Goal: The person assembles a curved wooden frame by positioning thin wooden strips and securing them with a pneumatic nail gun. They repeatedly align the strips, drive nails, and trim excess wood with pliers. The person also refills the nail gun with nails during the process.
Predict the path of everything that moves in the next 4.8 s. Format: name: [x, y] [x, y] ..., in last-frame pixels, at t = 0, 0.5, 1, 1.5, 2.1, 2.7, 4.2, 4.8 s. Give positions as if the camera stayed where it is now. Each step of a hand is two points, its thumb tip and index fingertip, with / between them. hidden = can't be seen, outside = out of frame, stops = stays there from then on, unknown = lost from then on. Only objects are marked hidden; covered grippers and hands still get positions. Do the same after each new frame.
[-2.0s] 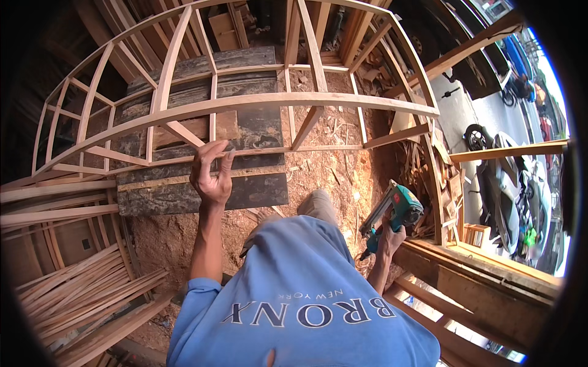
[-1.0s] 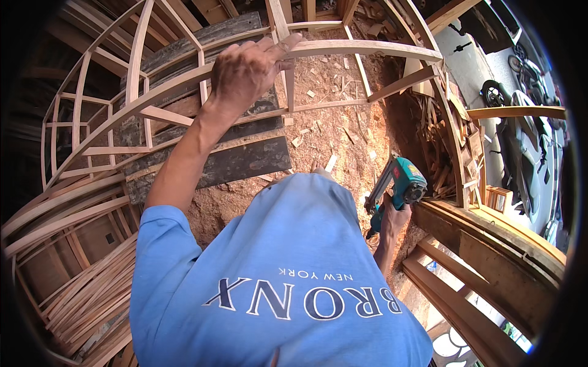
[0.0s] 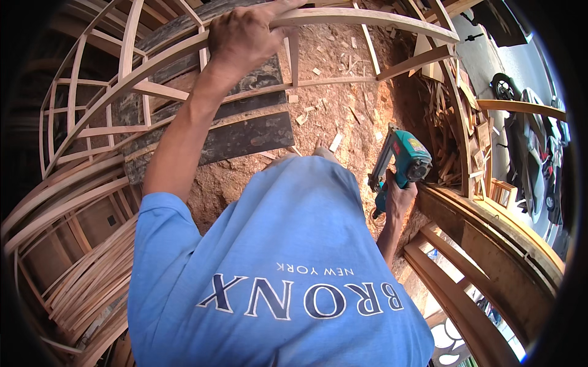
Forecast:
teal pneumatic nail gun: [404, 160] [418, 113] outside outside outside [443, 0] [400, 138] [410, 115]
left hand: [282, 28]/[299, 2] [269, 29]/outside [294, 40]/outside [295, 39]/outside [301, 40]/outside [296, 36]/outside [287, 31]/[294, 1] [289, 33]/[300, 2]
right hand: [389, 171]/[393, 172] [419, 152]/[422, 128] outside outside outside [454, 40]/[455, 31] [392, 156]/[399, 149] [399, 135]/[403, 124]

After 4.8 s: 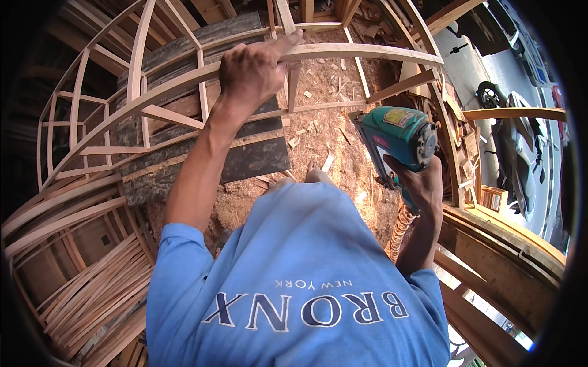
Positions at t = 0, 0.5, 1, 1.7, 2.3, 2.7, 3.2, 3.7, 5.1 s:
teal pneumatic nail gun: [399, 138] [424, 59] [344, 12] [329, 16] [343, 8] [421, 113] [400, 187] [392, 174] [259, 155]
left hand: [289, 65]/[300, 35] [294, 65]/[300, 35] [293, 72]/[289, 29] [297, 79]/[289, 37] [295, 72]/[289, 25] [293, 70]/[288, 30] [286, 65]/[298, 38] [277, 78]/[268, 55] [163, 187]/[158, 184]
right hand: [390, 157]/[393, 146] [414, 94]/[420, 86] [370, 17]/[383, 25] [348, 18]/[357, 28] [377, 17]/[390, 27] [413, 140]/[414, 127] [392, 194]/[397, 194] [387, 185]/[393, 181] [273, 178]/[267, 148]

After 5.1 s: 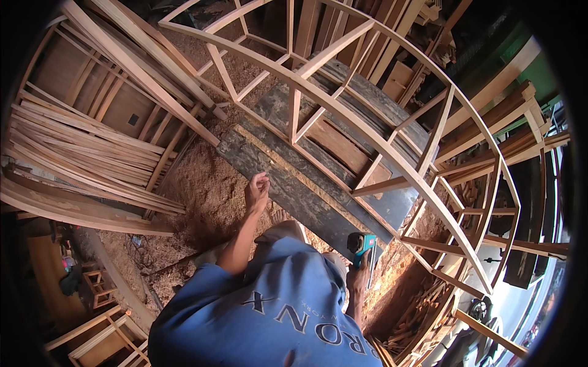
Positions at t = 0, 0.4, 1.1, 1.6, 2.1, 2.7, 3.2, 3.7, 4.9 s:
teal pneumatic nail gun: [361, 246] [359, 274] [358, 285] [364, 277] [351, 265] [332, 227] [336, 228] [330, 223] [331, 224]
left hand: [269, 181]/[264, 172] [262, 139]/[263, 125] [286, 147]/[290, 149] [326, 169]/[328, 170] [256, 87]/[248, 55] [274, 94]/[263, 72] [275, 90]/[264, 73] stops
right hand: [353, 268]/[371, 249] [343, 283]/[357, 277] [341, 294]/[358, 288] [348, 288]/[363, 280] [338, 267]/[346, 271] [313, 232]/[324, 238] [317, 235]/[329, 240] [310, 230]/[321, 233] [312, 230]/[322, 236]

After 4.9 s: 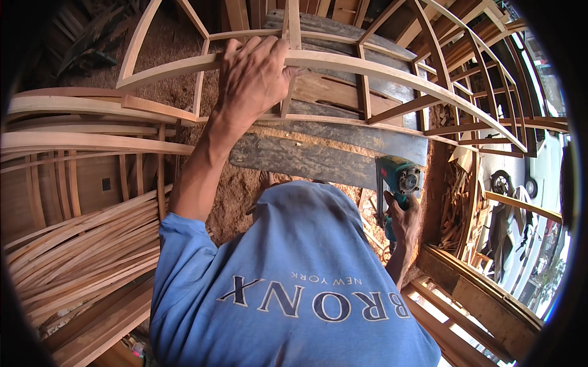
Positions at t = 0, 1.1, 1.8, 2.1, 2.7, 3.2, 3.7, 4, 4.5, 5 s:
teal pneumatic nail gun: [400, 180] [424, 167] [342, 9] [337, 11] [334, 15] [438, 110] [378, 172] [364, 157] [336, 154] [336, 155]
left hand: [302, 71]/[281, 53] [284, 72]/[271, 57] [277, 68]/[275, 54] [282, 76]/[279, 51] [283, 78]/[278, 50] [283, 73]/[279, 52] [177, 100]/[170, 87] [132, 115]/[117, 101] [152, 100]/[139, 65] [147, 90]/[145, 70]
right hand: [388, 194]/[396, 193] [419, 194]/[430, 173] [350, 18]/[375, 25] [352, 21]/[368, 23] [351, 25]/[377, 17] [438, 138]/[436, 126] [374, 185]/[381, 183] [360, 172]/[370, 161] [327, 169]/[340, 153] [323, 165]/[343, 154]

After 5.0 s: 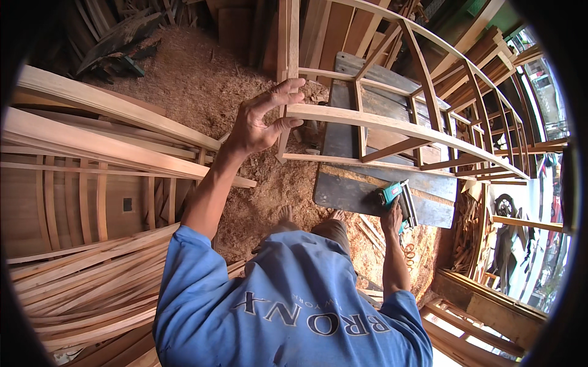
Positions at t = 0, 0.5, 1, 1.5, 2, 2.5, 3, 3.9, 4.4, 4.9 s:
teal pneumatic nail gun: [394, 195] [394, 196] [394, 197] [408, 218] [443, 227] [469, 225] [478, 158] [457, 298] [526, 112] [385, 55]
left hand: [300, 123]/[302, 99] [298, 121]/[296, 101] [300, 122]/[298, 101] [303, 123]/[307, 101] [309, 122]/[312, 99] [311, 120]/[314, 98] [313, 122]/[316, 99] [265, 101]/[263, 81] [304, 121]/[303, 101] [313, 127]/[311, 99]
right hand: [384, 204]/[400, 195] [384, 205]/[400, 196] [385, 204]/[398, 196] [404, 229]/[406, 229] [435, 244]/[441, 234] [455, 249]/[471, 234] [463, 192]/[470, 167] [456, 304]/[464, 292] [505, 191]/[511, 173] [403, 99]/[407, 86]

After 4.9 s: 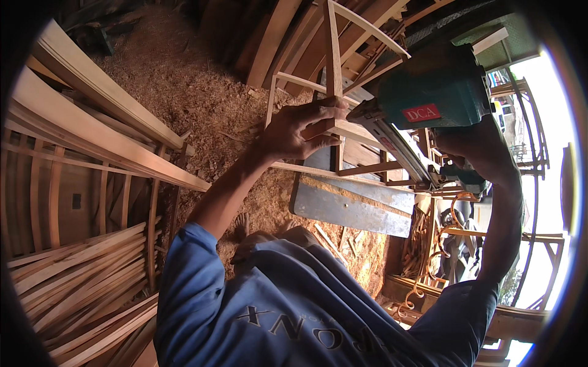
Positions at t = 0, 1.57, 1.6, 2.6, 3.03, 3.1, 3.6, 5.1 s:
teal pneumatic nail gun: [430, 101] [408, 105] [408, 105] [356, 254] [372, 263] [379, 266] [380, 337] [383, 353]
left hand: [337, 142]/[345, 116] [335, 159]/[338, 116] [336, 160]/[339, 117] [288, 113]/[279, 86] [336, 148]/[333, 136] [378, 180]/[382, 170] [414, 249]/[418, 248] [408, 289]/[406, 289]
right hand: [437, 139]/[438, 128] [425, 140]/[425, 111] [425, 140]/[426, 112] [365, 268]/[367, 260] [374, 278]/[376, 271] [380, 281]/[383, 275] [379, 347]/[391, 343] [384, 334]/[382, 338]

